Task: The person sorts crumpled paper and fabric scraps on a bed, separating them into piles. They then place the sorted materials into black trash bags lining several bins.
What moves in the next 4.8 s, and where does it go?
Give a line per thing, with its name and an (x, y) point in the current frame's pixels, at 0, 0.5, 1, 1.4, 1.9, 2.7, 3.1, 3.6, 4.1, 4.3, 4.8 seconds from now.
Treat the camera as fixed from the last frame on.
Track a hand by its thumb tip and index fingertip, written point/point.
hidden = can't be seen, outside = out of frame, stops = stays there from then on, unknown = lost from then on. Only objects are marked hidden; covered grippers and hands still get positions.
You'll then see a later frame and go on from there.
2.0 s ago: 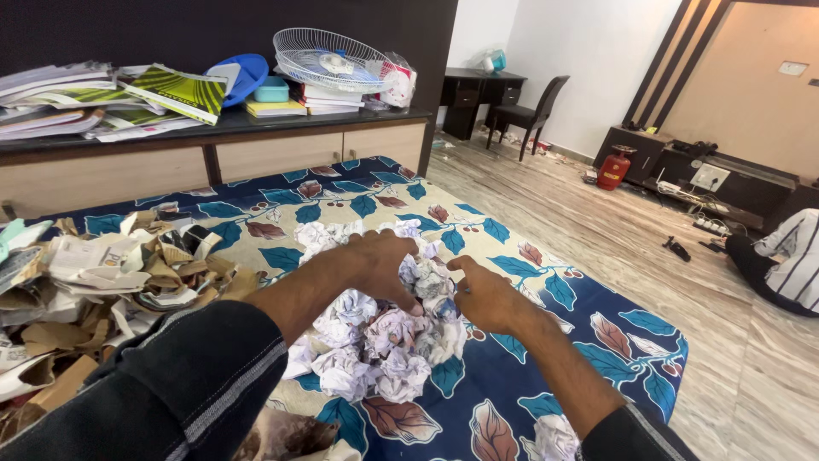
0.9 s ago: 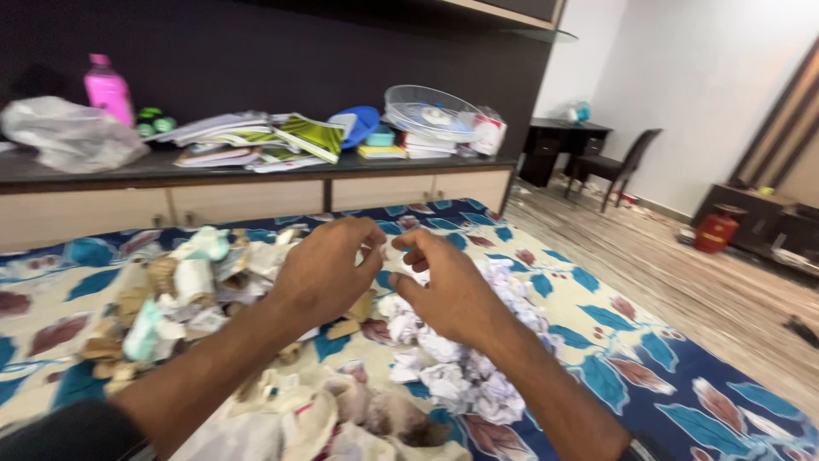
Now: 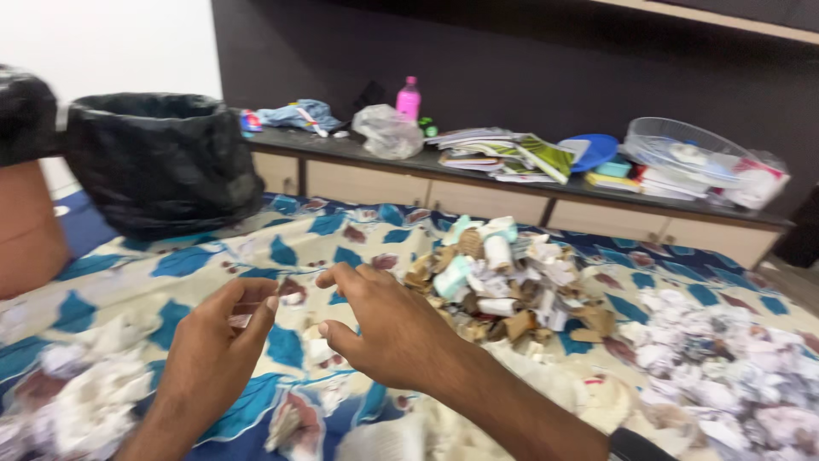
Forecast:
brown cardboard piece: hidden (161, 423) (171, 430) (218, 398) (282, 348) (476, 241) (508, 226) stops
left hand: (271, 301)/(267, 290) (142, 378)/(141, 345) (145, 433)/(172, 381) (198, 392)/(194, 360) (275, 356)/(283, 339) (450, 245)/(461, 243) (507, 237)/(502, 208) (493, 253)/(494, 217) (487, 250)/(482, 214) (462, 246)/(459, 218) (330, 279)/(332, 253)
right hand: (326, 331)/(328, 287) (181, 390)/(189, 342) (202, 437)/(197, 414) (255, 382)/(237, 370) (292, 346)/(286, 310) (473, 246)/(480, 236) (518, 239)/(514, 226) (541, 250)/(531, 212) (536, 245)/(530, 206) (520, 241)/(508, 203) (369, 284)/(344, 236)

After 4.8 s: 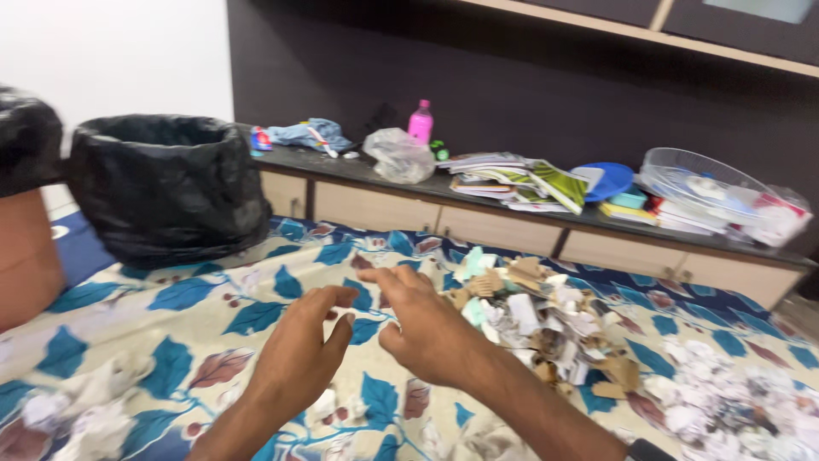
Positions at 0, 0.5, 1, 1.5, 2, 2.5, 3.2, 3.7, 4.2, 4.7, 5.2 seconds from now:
small grey cardboard scrap: outside outside outside outside (301, 454) (299, 403) (336, 353) (449, 297) hidden hidden hidden
small white cardboard scrap: hidden hidden hidden (336, 393) (335, 394) (338, 378) (357, 352) (471, 284) hidden hidden hidden
left hand: (349, 322)/(351, 293) (228, 426)/(246, 389) outside/(290, 415) outside/(300, 459) outside/(313, 436) (311, 407)/(306, 399) (340, 352)/(329, 354) (448, 303)/(446, 292) (446, 319)/(445, 301) (365, 326)/(374, 318) (311, 394)/(322, 367)
right hand: (392, 332)/(366, 277) (295, 409)/(266, 353) (313, 436)/(288, 380) (343, 405)/(327, 361) (333, 414)/(323, 385) (328, 397)/(331, 381) (332, 377)/(334, 352) (473, 293)/(461, 277) (495, 304)/(481, 286) (442, 304)/(440, 293) (356, 423)/(350, 388)

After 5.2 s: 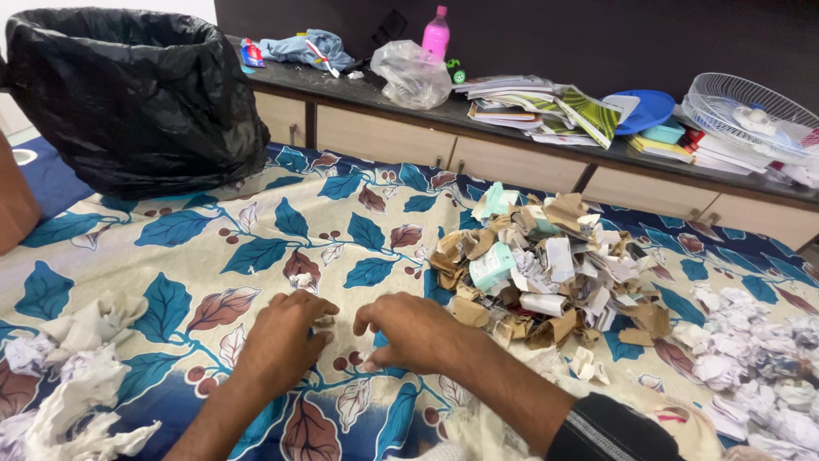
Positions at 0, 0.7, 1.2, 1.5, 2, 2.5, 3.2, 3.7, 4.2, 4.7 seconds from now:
tiny white paper bit: (302, 280) (303, 283) (377, 277) (447, 243) (539, 246) (668, 272) outside outside hidden hidden
left hand: (323, 340)/(333, 311) (300, 289)/(313, 273) (371, 281)/(373, 277) (442, 258)/(442, 237) (492, 265)/(488, 252) (634, 287)/(631, 265) outside/(809, 326) (785, 373)/(771, 347) (777, 343)/(765, 335) (570, 281)/(568, 275)
right hand: (372, 372)/(365, 336) (358, 324)/(348, 315) (386, 276)/(393, 280) (447, 248)/(453, 244) (543, 251)/(541, 251) (660, 271)/(652, 268) outside outside outside/(817, 322) (624, 315)/(604, 292)

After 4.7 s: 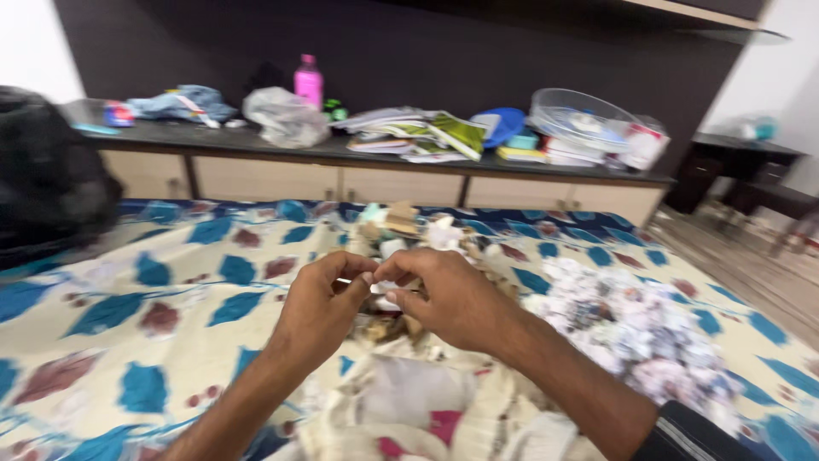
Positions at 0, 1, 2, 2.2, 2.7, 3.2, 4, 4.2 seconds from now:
crumpled white tissue: outside outside outside outside outside (38, 446) (112, 403) (214, 359)
left hand: (366, 279)/(372, 274) outside outside outside outside outside/(38, 438) (76, 432)/(111, 406) (167, 391)/(196, 369)
right hand: (391, 298)/(382, 282) outside outside outside (74, 412)/(57, 431) outside/(63, 402) (73, 427)/(50, 404) (224, 390)/(208, 348)

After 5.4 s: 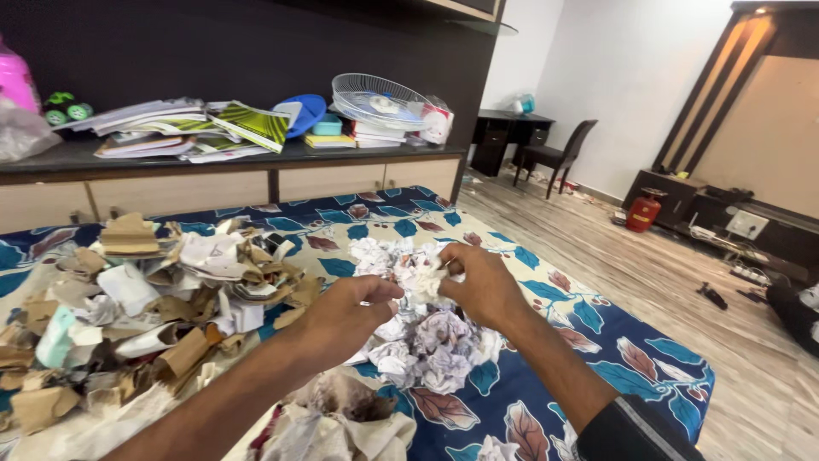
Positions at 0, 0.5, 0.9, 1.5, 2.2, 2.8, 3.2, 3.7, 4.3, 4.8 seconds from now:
crumpled white tissue: (429, 279) (451, 293) (471, 302) stops
left hand: (391, 308)/(396, 297) (379, 318)/(386, 312) (346, 322)/(350, 322) (176, 348)/(201, 332) unknown
right hand: (445, 289)/(446, 269) (472, 297)/(464, 280) (482, 283)/(474, 270) (269, 313)/(273, 297) unknown

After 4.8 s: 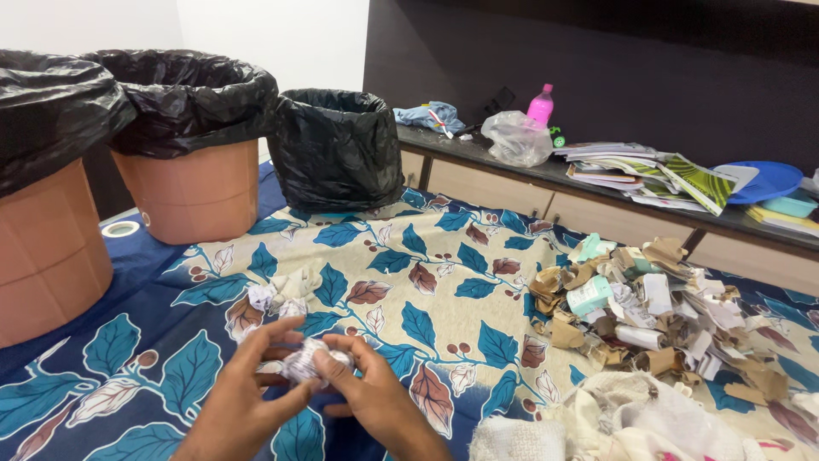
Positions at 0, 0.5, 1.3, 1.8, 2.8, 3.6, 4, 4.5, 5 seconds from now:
crumpled paper ball: (335, 364) (362, 365) (359, 368) (380, 335) (794, 384) outside outside hidden hidden
orange-stained crumpled paper ball: (302, 364) (339, 364) (334, 361) (359, 340) (755, 372) outside outside hidden hidden
crumpled paper ball: (265, 343) (264, 341) (337, 376) (363, 358) (771, 408) outside outside hidden hidden
left hand: (315, 384)/(300, 319) (281, 364)/(281, 310) (324, 356)/(325, 343) (329, 333)/(350, 324) (753, 390)/(743, 361) outside outside outside/(812, 413) outside
right hand: (323, 357)/(321, 346) (325, 372)/(333, 353) (316, 397)/(324, 356) (337, 370)/(364, 312) (796, 409)/(754, 347) outside outside outside outside

